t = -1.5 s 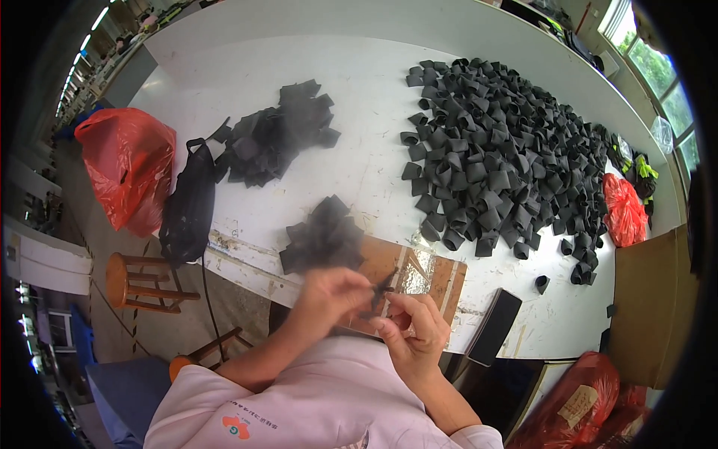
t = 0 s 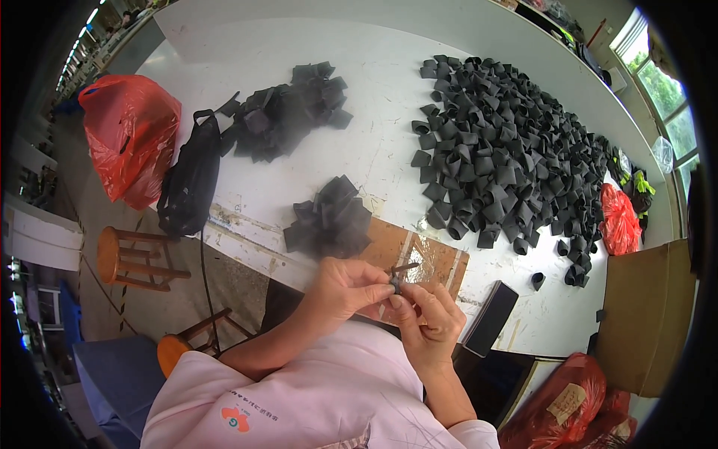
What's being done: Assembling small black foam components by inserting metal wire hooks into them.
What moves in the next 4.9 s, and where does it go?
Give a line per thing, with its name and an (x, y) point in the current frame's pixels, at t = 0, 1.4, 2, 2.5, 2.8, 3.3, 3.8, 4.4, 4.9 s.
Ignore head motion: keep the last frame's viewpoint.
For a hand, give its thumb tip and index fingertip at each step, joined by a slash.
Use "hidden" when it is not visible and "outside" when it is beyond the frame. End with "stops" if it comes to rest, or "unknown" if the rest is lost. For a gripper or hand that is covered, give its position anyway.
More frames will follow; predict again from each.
small black foam sleeve: (395, 285) (401, 292) (409, 275) (395, 263) (396, 268) (529, 165) hidden hidden hidden
small black foam sleeve: hidden hidden hidden hidden hidden hidden (350, 183) (331, 186) (331, 186)
left hand: (388, 285)/(391, 283) (378, 283)/(395, 269) (406, 268)/(416, 238) (370, 247)/(375, 249) (375, 259)/(381, 255) (339, 182)/(332, 171) (345, 173)/(339, 170) (356, 255)/(352, 236) (353, 258)/(363, 255)
right hand: (395, 300)/(405, 288) (431, 269)/(416, 285) (428, 262)/(437, 252) (414, 276)/(420, 264) (412, 277)/(413, 270) (513, 197)/(495, 187) (448, 277)/(437, 279) (416, 298)/(409, 301) (397, 297)/(391, 300)

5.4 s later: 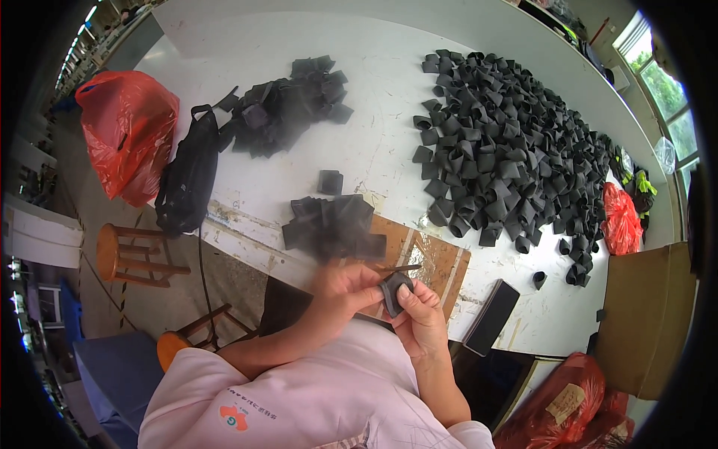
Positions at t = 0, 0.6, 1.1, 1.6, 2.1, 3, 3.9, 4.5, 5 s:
small black foam sleeve: (395, 292) (393, 284) (401, 288) (400, 279) (398, 268) (397, 271) (399, 265) (403, 265) (405, 263)
left hand: (382, 289)/(385, 286) (381, 283)/(381, 282) (385, 280)/(391, 268) (382, 264)/(404, 249) (386, 256)/(394, 237) (370, 260)/(374, 259) (392, 267)/(390, 263) (401, 265)/(405, 264) (392, 257)/(402, 252)
right hand: (405, 289)/(393, 283) (400, 291)/(402, 287) (414, 295)/(408, 293) (421, 266)/(416, 275) (415, 253)/(408, 263) (413, 277)/(414, 267) (404, 275)/(411, 266) (415, 272)/(414, 265) (408, 279)/(417, 265)

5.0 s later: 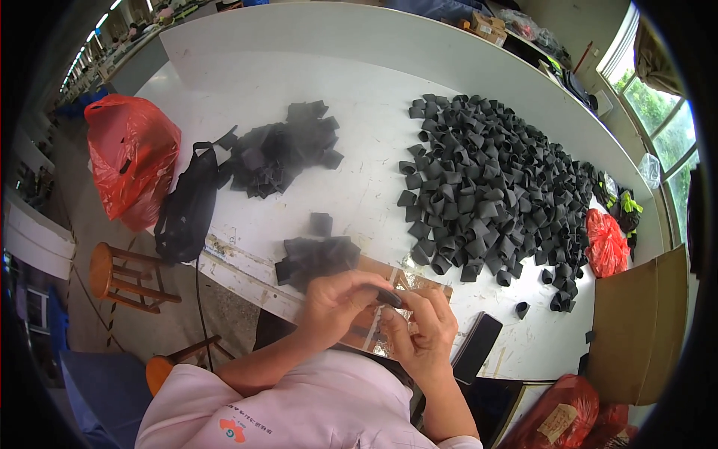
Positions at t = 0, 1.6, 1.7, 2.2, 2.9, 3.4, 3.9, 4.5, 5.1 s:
small black foam sleeve: hidden (366, 280) (367, 281) (366, 281) (381, 319) (377, 324) (373, 323) (383, 306) (378, 305)
left hand: (375, 292)/(384, 287) (363, 300)/(365, 296) (363, 301)/(364, 299) (364, 303)/(362, 300) (374, 321)/(370, 319) (366, 326)/(371, 305) (358, 318)/(359, 305) (376, 304)/(384, 279) (356, 299)/(375, 279)
right hand: (390, 311)/(397, 298) (444, 287)/(426, 296) (412, 315)/(401, 326) (388, 327)/(381, 334) (378, 327)/(386, 321) (385, 322)/(387, 317) (386, 322)/(380, 333) (400, 297)/(389, 306) (399, 290)/(388, 305)

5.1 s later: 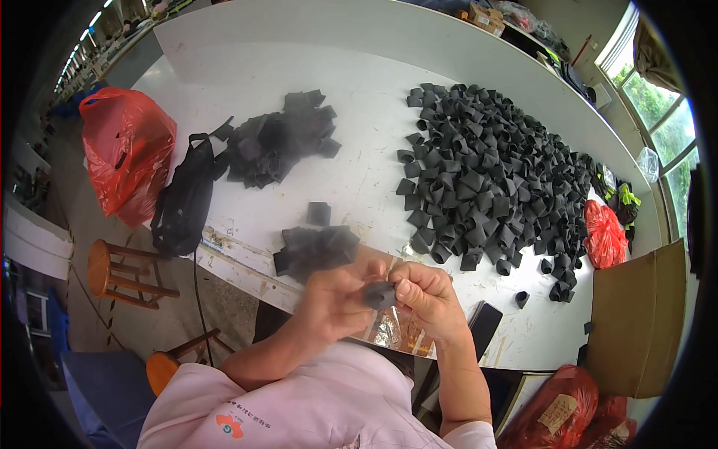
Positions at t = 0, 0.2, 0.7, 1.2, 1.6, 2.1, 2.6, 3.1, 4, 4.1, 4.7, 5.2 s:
small black foam sleeve: (379, 295) (383, 298) (396, 296) (387, 292) (519, 217) hidden hidden hidden hidden hidden hidden hidden
small black foam sleeve: (319, 213) (319, 213) (319, 213) (319, 213) (319, 213) (322, 224) (398, 327) (388, 305) (390, 299) (387, 294) (395, 298) (387, 292)
left hand: (357, 289)/(376, 268) (372, 288)/(379, 274) (387, 289)/(390, 281) (368, 283)/(373, 280) (337, 226)/(338, 216) (327, 225)/(323, 223) (375, 310)/(382, 308) (379, 314)/(378, 311) (374, 289)/(382, 276) (372, 285)/(384, 272) (390, 293)/(391, 285) (370, 292)/(376, 283)
right hand: (401, 279)/(389, 294) (395, 284)/(387, 298) (378, 310)/(401, 281) (395, 294)/(398, 290) (519, 233)/(482, 229) (368, 335)/(367, 324) (410, 319)/(401, 318) (396, 316)/(410, 303) (411, 291)/(405, 299) (409, 273)/(401, 282) (375, 312)/(403, 284) (396, 299)/(400, 292)

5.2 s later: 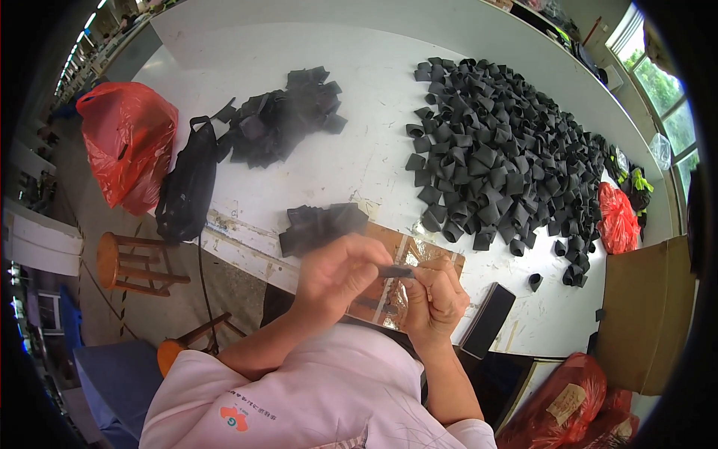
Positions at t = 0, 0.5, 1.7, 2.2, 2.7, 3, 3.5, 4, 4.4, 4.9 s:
small black foam sleeve: (395, 272) (515, 153) hidden hidden hidden hidden hidden hidden hidden hidden
small black foam sleeve: hidden (357, 214) (352, 213) (379, 305) (396, 315) (390, 294) (390, 291) (394, 272) (406, 270) (384, 266)
left hand: (376, 271)/(383, 262) (363, 216)/(356, 205) (347, 218)/(343, 216) (368, 298)/(369, 294) (390, 302)/(391, 301) (386, 294)/(384, 295) (380, 288)/(381, 278) (372, 268)/(383, 255) (395, 260)/(400, 232) (355, 252)/(362, 253)
right hand: (404, 278)/(409, 272) (491, 207)/(475, 204) (371, 307)/(371, 306) (387, 298)/(385, 295) (407, 299)/(398, 299) (387, 303)/(399, 295) (397, 288)/(399, 286) (422, 251)/(411, 273) (410, 275)/(426, 256) (397, 281)/(410, 269)

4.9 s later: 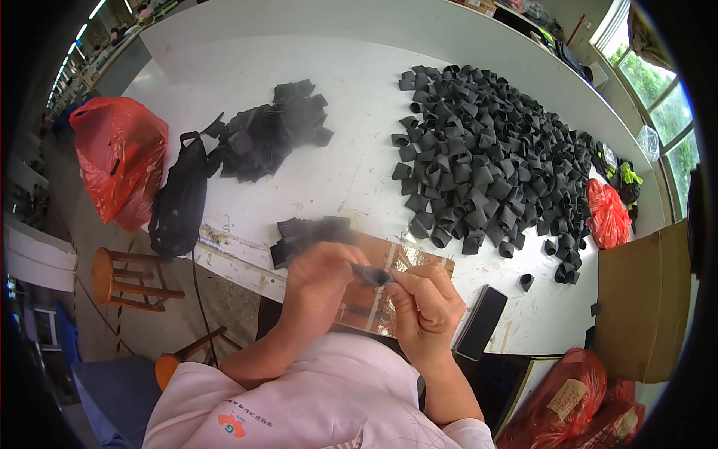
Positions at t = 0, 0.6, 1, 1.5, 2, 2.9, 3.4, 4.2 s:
small black foam sleeve: (371, 275) (402, 278) (384, 280) (510, 172) hidden hidden hidden hidden
small black foam sleeve: hidden hidden hidden hidden (338, 229) (375, 300) (371, 291) (378, 283)
left hand: (342, 263)/(350, 264) (392, 280)/(394, 270) (376, 281)/(373, 275) (360, 253)/(351, 235) (347, 248)/(346, 246) (362, 302)/(365, 302) (358, 292)/(358, 287) (360, 270)/(372, 256)
right hand: (385, 289)/(397, 277) (394, 288)/(395, 275) (391, 288)/(392, 275) (469, 219)/(456, 215) (381, 300)/(375, 307) (387, 294)/(375, 294) (376, 302)/(378, 294) (396, 265)/(390, 280)

